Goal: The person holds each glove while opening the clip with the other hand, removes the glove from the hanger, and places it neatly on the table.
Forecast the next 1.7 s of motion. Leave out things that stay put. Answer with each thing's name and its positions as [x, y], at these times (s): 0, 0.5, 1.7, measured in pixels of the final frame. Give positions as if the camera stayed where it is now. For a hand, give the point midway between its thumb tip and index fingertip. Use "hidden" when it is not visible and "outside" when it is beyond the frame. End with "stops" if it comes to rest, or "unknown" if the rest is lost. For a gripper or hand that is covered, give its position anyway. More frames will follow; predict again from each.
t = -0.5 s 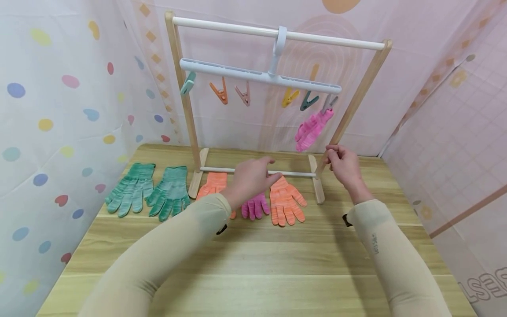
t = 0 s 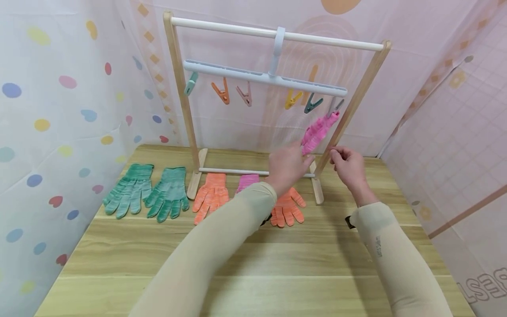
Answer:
right hand: [318, 150] [326, 134] [323, 113]

